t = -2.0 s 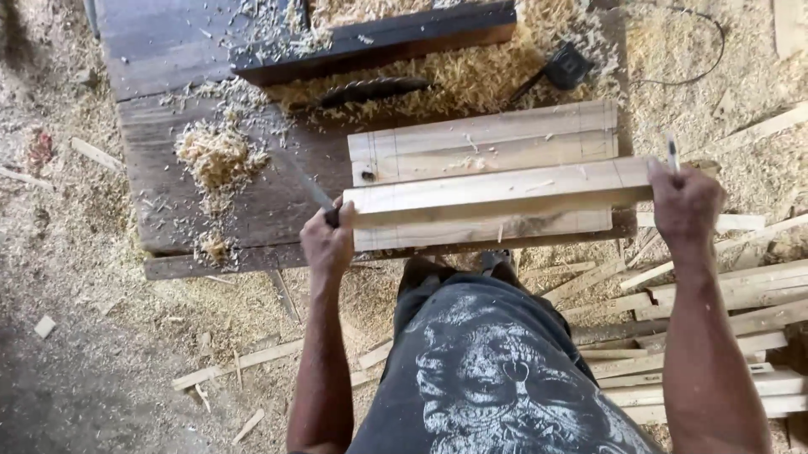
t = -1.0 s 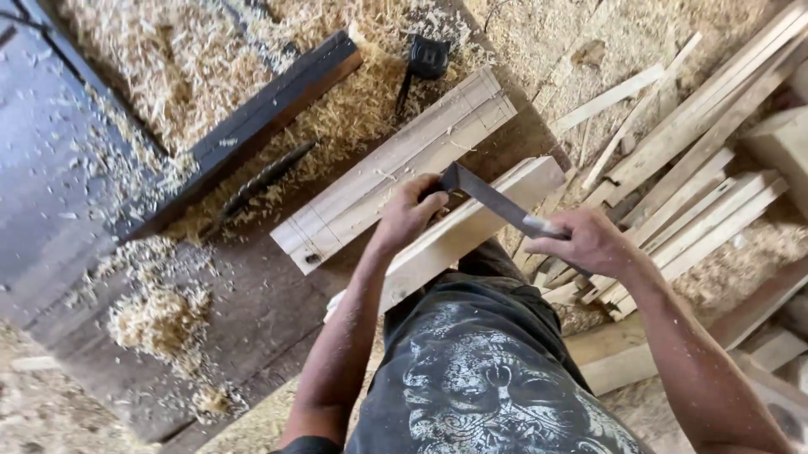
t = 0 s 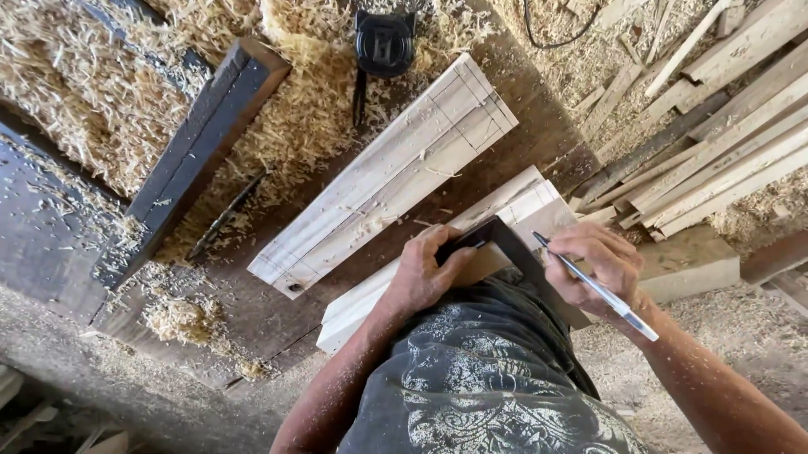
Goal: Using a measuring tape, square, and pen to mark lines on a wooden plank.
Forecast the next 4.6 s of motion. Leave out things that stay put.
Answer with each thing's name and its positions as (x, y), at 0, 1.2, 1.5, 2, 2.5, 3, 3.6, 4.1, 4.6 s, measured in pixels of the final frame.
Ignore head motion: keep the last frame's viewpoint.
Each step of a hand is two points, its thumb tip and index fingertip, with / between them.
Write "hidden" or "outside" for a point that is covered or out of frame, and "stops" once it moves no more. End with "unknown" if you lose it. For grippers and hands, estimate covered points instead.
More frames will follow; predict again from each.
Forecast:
metal try square with dark handle: (518, 250) (511, 246) (518, 253) (535, 228) (535, 228) (537, 231) stops
white ballpoint pen: (596, 286) (568, 281) (628, 306) (612, 270) (606, 262) (616, 275) (621, 268) (619, 264) (617, 262)
left hand: (471, 252)/(465, 237) (471, 251)/(462, 235) (475, 252)/(466, 236) (498, 240)/(488, 227) (501, 239)/(491, 227) (501, 241)/(491, 228) (503, 240)/(494, 230) stops
right hand: (556, 246)/(556, 243) (526, 248)/(529, 247) (566, 263)/(566, 272) (564, 232)/(569, 226) (564, 227)/(567, 226) (571, 240)/(572, 244) (571, 236)/(573, 232) (566, 230)/(571, 223) (566, 226)/(571, 223)

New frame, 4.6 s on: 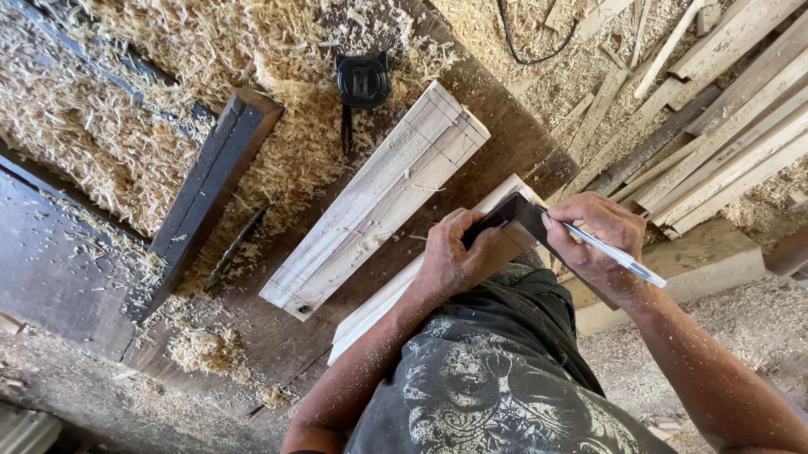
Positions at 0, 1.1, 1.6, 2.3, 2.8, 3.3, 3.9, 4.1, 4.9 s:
metal try square with dark handle: (532, 221) (228, 261) (230, 339) (245, 383) (357, 401) (393, 306) (396, 299) stops
white ballpoint pen: (603, 247) (690, 226) (616, 243) (582, 257) (400, 395) (382, 268) stops
left hand: (497, 231)/(490, 222) (302, 306)/(271, 296) (288, 371)/(265, 366) (310, 393)/(290, 400) (402, 392)/(381, 402) (402, 339)/(399, 323) (409, 316)/(415, 310) stops
right hand: (552, 215)/(556, 211) (666, 209)/(614, 201) (573, 221)/(572, 217) (543, 234)/(532, 236) (383, 386)/(370, 380) (384, 280)/(374, 270) (391, 286)/(383, 277) stops

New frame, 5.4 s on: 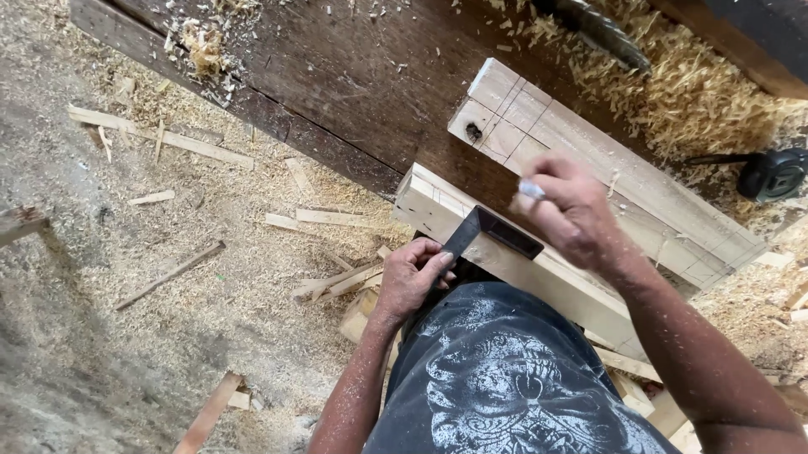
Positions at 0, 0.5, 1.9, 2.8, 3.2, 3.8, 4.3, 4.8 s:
metal try square with dark handle: (463, 235) (449, 254) (448, 225) (450, 226) (451, 225) (437, 245) (454, 227) (449, 224)
white ballpoint pen: (530, 190) (457, 216) (500, 208) (504, 207) (538, 160) (449, 212) (534, 208) (536, 217)
left hand: (446, 256)/(447, 258) (446, 255)/(448, 255) (431, 248)/(434, 247) stops
right hand: (518, 202)/(516, 212) (438, 244)/(445, 234) (493, 238)/(489, 218) (495, 240)/(491, 222) (509, 174)/(496, 193) (430, 232)/(434, 226) (486, 200)/(481, 190) (492, 229)/(484, 207)

